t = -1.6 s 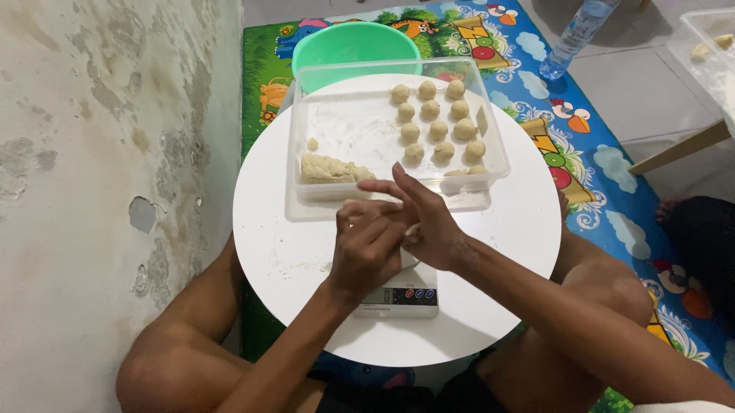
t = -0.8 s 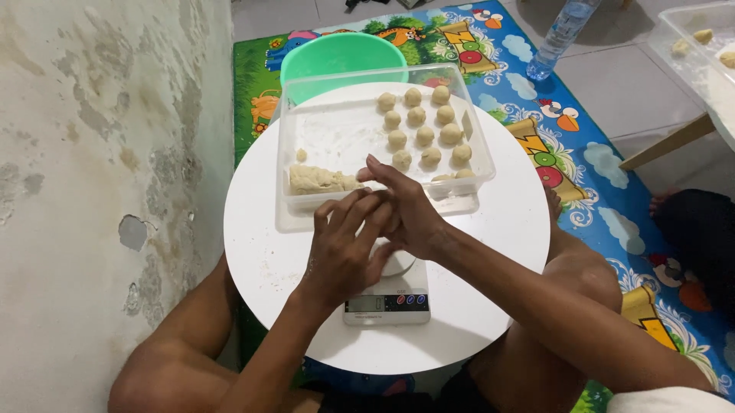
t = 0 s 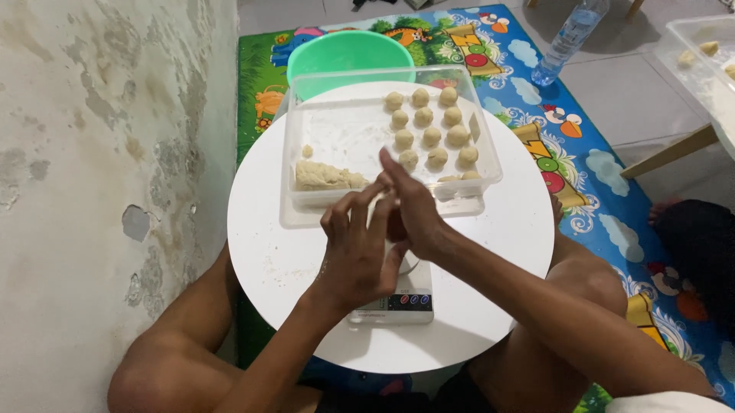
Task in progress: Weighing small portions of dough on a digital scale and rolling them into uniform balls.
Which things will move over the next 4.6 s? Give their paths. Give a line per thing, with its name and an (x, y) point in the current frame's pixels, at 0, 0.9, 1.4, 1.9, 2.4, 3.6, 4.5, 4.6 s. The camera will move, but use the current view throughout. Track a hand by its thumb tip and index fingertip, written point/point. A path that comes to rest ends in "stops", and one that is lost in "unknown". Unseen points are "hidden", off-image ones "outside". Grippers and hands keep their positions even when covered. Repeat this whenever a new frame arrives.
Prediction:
small piece of pale dough: (379, 217) (354, 208) (387, 240) (395, 238) (384, 216) (382, 204) (359, 198) (362, 203)
left hand: (406, 239)/(398, 195) (347, 184)/(358, 201) (406, 260)/(401, 241) (403, 253)/(402, 249) (399, 227)/(403, 217) (342, 184)/(383, 186) (362, 196)/(386, 206) (358, 194)/(373, 221)
right hand: (388, 150)/(386, 197) (339, 247)/(353, 181) (379, 255)/(368, 204) (388, 254)/(406, 248) (385, 231)/(371, 194) (386, 233)/(369, 169) (381, 232)/(359, 181) (370, 243)/(360, 178)

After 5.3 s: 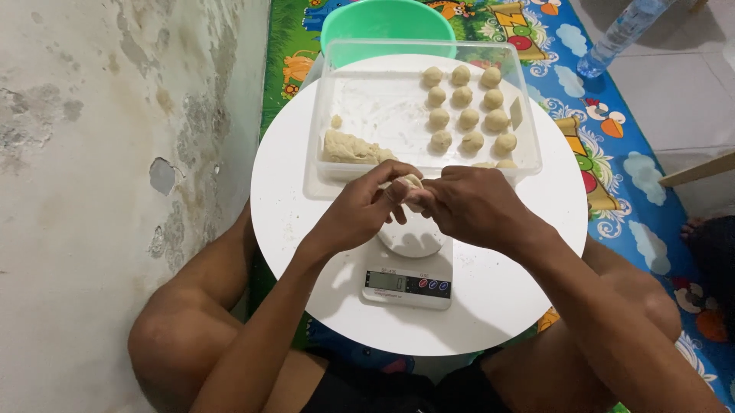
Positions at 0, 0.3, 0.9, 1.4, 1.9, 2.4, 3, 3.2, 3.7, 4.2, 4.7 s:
small piece of pale dough: (411, 188) (386, 188) (401, 183) (405, 203) (408, 185) (406, 183) (409, 194) (415, 204) (405, 167) (412, 190) (410, 181)
left hand: (409, 180)/(416, 180) (380, 163)/(385, 185) (399, 182)/(420, 171) (405, 194)/(412, 216) (403, 191)/(417, 175) (394, 167)/(394, 200) (398, 172)/(398, 208) (410, 181)/(407, 213) (411, 183)/(403, 147) (401, 194)/(396, 199) (388, 176)/(414, 193)
right hand: (410, 193)/(438, 214) (403, 223)/(418, 188) (404, 180)/(439, 211) (401, 236)/(426, 195) (414, 171)/(433, 206) (396, 200)/(421, 208) (408, 218)/(430, 220) (414, 200)/(428, 211) (419, 165)/(438, 200) (422, 172)/(432, 212) (420, 173)/(429, 209)

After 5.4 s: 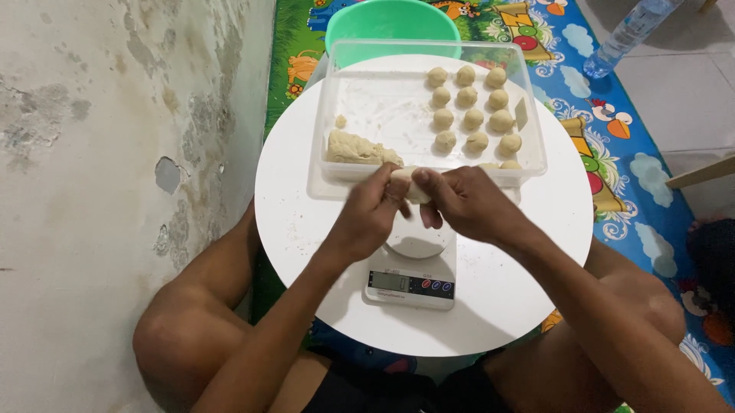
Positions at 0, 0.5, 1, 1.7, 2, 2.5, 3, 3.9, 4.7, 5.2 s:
small piece of pale dough: (411, 184) (422, 188) (409, 193) (418, 196) (428, 190) (436, 212) (442, 230) (420, 193) (430, 190) (437, 188)
left hand: (405, 177)/(416, 189) (404, 193)/(404, 199) (408, 193)/(405, 209) (436, 201)/(413, 163) (435, 203)/(410, 140) (388, 190)/(409, 189) (401, 210)/(405, 199) (436, 225)/(419, 170) (437, 196)/(412, 139) (434, 218)/(427, 159)
right hand: (418, 171)/(429, 228) (453, 148)/(435, 229) (416, 178)/(425, 228) (418, 139)/(388, 178) (436, 134)/(416, 180) (411, 159)/(412, 206) (443, 238)/(440, 221) (429, 183)/(423, 186) (458, 127)/(437, 180) (450, 130)/(405, 159)

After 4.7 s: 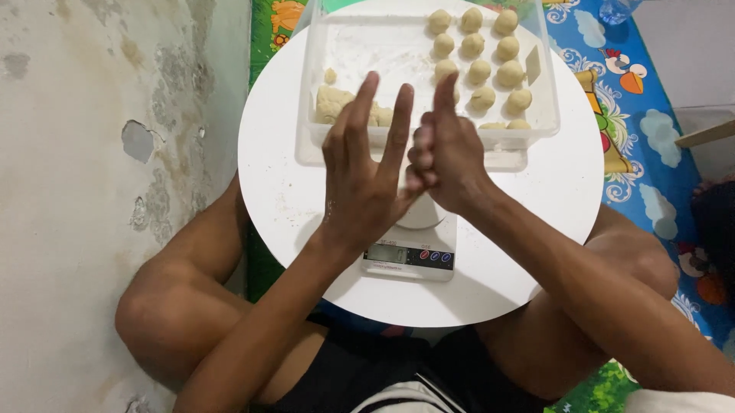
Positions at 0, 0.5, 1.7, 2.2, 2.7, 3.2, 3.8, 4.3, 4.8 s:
small piece of pale dough: (426, 156) (434, 153) (434, 173) (432, 153) (425, 169) hidden hidden hidden hidden
left hand: (434, 162)/(407, 95) (430, 187)/(423, 120) (433, 178)/(432, 168) (453, 214)/(440, 149) (413, 167)/(418, 179) (344, 131)/(392, 125) (345, 123)/(411, 106) (338, 123)/(402, 96) (331, 155)/(414, 101)
right hand: (462, 81)/(434, 144) (452, 84)/(399, 120) (443, 108)/(397, 122) (456, 93)/(405, 107) (439, 103)/(371, 140) (362, 167)/(386, 110) (366, 158)/(394, 176) (372, 181)/(377, 132) (407, 146)/(436, 55)

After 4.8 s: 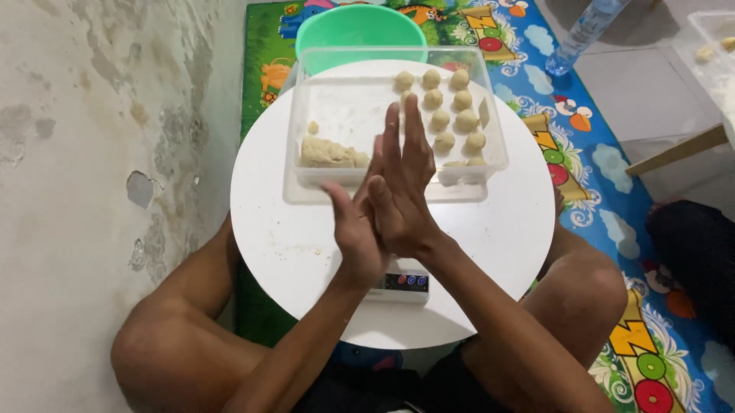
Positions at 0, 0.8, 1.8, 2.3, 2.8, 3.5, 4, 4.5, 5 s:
left hand: (313, 189)/(381, 143) (390, 227)/(374, 167) (345, 209)/(368, 163) (353, 219)/(367, 166) (312, 188)/(348, 148) (314, 195)/(346, 154) (288, 199)/(306, 146) (282, 180)/(291, 139) (325, 212)/(340, 174)
right hand: (372, 178)/(389, 108) (325, 235)/(346, 129) (352, 233)/(350, 148) (349, 212)/(374, 138) (372, 221)/(374, 135) (355, 225)/(368, 147) (346, 261)/(369, 154) (328, 248)/(316, 177) (328, 291)/(318, 186)

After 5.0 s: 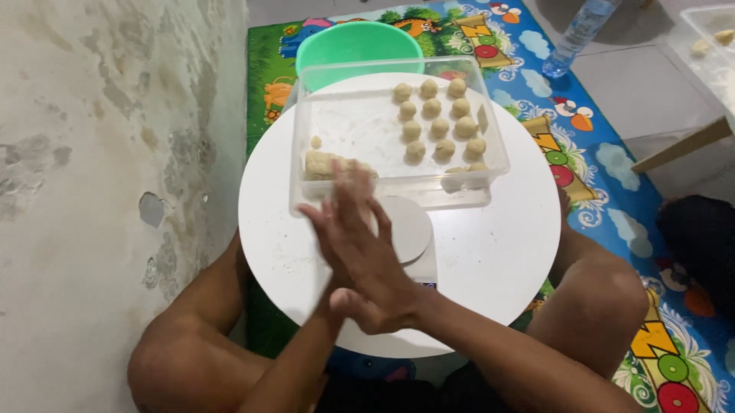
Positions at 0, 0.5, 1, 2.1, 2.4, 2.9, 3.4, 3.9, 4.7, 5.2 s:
left hand: (322, 228)/(337, 190) (307, 236)/(338, 175) (341, 234)/(360, 177) (311, 233)/(353, 169) (348, 250)/(378, 184) (354, 251)/(388, 179) (328, 231)/(372, 160) (315, 226)/(354, 165) (354, 257)/(374, 192) (356, 258)/(385, 192)
right hand: (324, 308)/(313, 204) (338, 287)/(317, 210) (341, 248)/(341, 178) (357, 230)/(367, 160) (377, 231)/(387, 148) (413, 211)/(397, 145) (351, 242)/(376, 161) (361, 241)/(392, 155) (374, 222)/(392, 148) (426, 187)/(421, 134)

